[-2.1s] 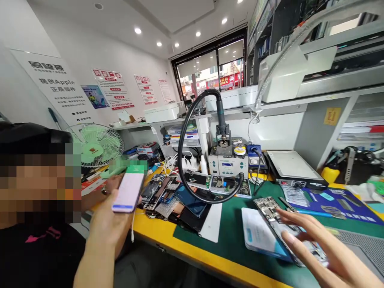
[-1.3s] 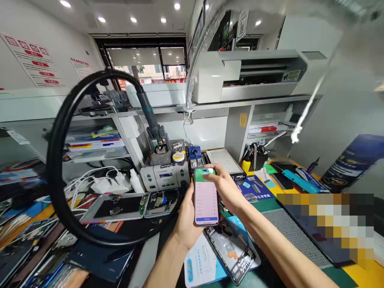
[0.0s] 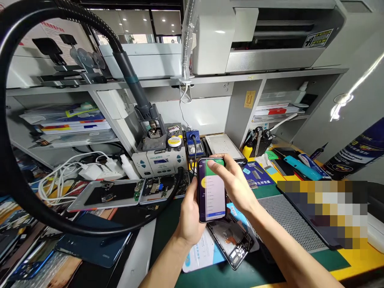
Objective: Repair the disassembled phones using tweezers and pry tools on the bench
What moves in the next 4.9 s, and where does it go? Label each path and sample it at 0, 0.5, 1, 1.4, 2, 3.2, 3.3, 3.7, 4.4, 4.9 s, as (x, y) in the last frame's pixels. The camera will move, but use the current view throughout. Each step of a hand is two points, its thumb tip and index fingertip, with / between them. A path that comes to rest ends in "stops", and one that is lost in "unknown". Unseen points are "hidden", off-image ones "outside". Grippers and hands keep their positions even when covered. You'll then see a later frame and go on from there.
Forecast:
smartphone with lit screen: (211, 190) (188, 178) (188, 177) (188, 179) (201, 185) stops
left hand: (197, 178)/(213, 173) (175, 169)/(193, 165) (173, 168)/(191, 164) (174, 169)/(191, 165) (186, 173)/(202, 168) (186, 173)/(209, 173) (186, 173)/(208, 172) (188, 174)/(201, 169) (188, 173)/(204, 169) (187, 172)/(206, 170)
right hand: (208, 161)/(210, 159) (198, 203)/(190, 173) (194, 204)/(190, 171) (194, 205)/(190, 171) (208, 158)/(212, 172) (215, 163)/(214, 176) (215, 164)/(212, 175) (197, 172)/(205, 169) (206, 172)/(206, 172) (211, 171)/(204, 169)

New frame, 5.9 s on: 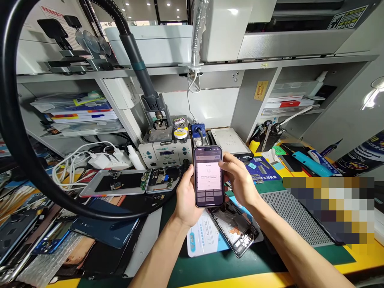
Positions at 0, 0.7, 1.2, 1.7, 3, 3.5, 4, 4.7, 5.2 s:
smartphone with lit screen: (209, 176) (207, 179) (169, 194) (112, 219) hidden outside hidden outside outside
left hand: (194, 164)/(213, 161) (193, 163)/(210, 159) (171, 165)/(193, 158) (133, 178)/(163, 167) outside outside outside outside outside
right hand: (219, 163)/(212, 162) (215, 157)/(216, 167) (180, 153)/(188, 152) (152, 186)/(155, 181) outside outside outside outside outside

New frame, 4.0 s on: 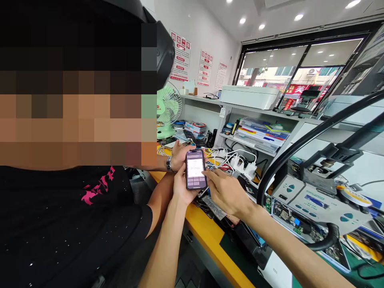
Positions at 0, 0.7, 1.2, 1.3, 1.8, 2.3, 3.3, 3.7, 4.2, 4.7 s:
smartphone with lit screen: (196, 170) (193, 166) (193, 165) (193, 165) (192, 164) (190, 163) (194, 149) hidden hidden hidden
left hand: (189, 162)/(200, 157) (188, 161)/(198, 155) (187, 163)/(196, 158) (187, 164)/(196, 158) (187, 163)/(195, 157) (186, 162)/(193, 158) (255, 248)/(249, 280) outside outside outside
right hand: (211, 180)/(203, 172) (206, 176)/(200, 172) (206, 177)/(199, 173) (206, 176)/(199, 172) (206, 172)/(200, 167) (202, 157)/(199, 156) unknown

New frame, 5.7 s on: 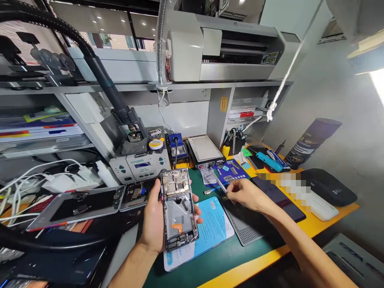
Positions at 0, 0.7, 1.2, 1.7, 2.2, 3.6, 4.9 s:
opened phone frame with exposed circuit board: (178, 208) (184, 211) (185, 211) (186, 213) (187, 214) (185, 215) (168, 190)
slim metal tweezers: (221, 184) (217, 165) (222, 181) (223, 189) (218, 193) (214, 181) hidden
left hand: (164, 181)/(192, 187) (165, 184)/(197, 194) (174, 182)/(193, 178) unknown
right hand: (229, 196)/(230, 197) (200, 171)/(203, 168) (200, 181)/(199, 180) (201, 189)/(195, 183) (201, 191)/(192, 183) (195, 178)/(196, 179) unknown

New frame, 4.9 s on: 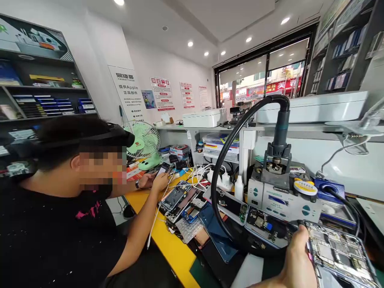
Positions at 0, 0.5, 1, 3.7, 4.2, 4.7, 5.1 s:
opened phone frame with exposed circuit board: (342, 266) (343, 276) (344, 286) hidden hidden (367, 286) outside

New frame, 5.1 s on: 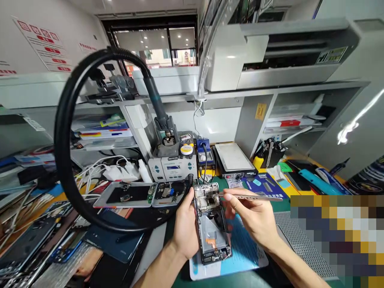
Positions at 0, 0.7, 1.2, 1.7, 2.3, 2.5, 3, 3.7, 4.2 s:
opened phone frame with exposed circuit board: (212, 223) (214, 227) (216, 227) (216, 227) (216, 228) stops
slim metal tweezers: (251, 198) (252, 204) (252, 204) (250, 200) (248, 199) (249, 197) (249, 198) (253, 206) (250, 212)
left hand: (196, 188)/(220, 190) (199, 191)/(223, 192) (199, 192)/(223, 191) (200, 193)/(224, 192) stops
right hand: (226, 196)/(223, 194) (225, 199)/(222, 197) (227, 199)/(223, 195) (227, 198)/(225, 194) (227, 196)/(225, 195) (228, 195)/(226, 195) (228, 195)/(226, 195) (226, 201)/(222, 197) (225, 204)/(219, 199)

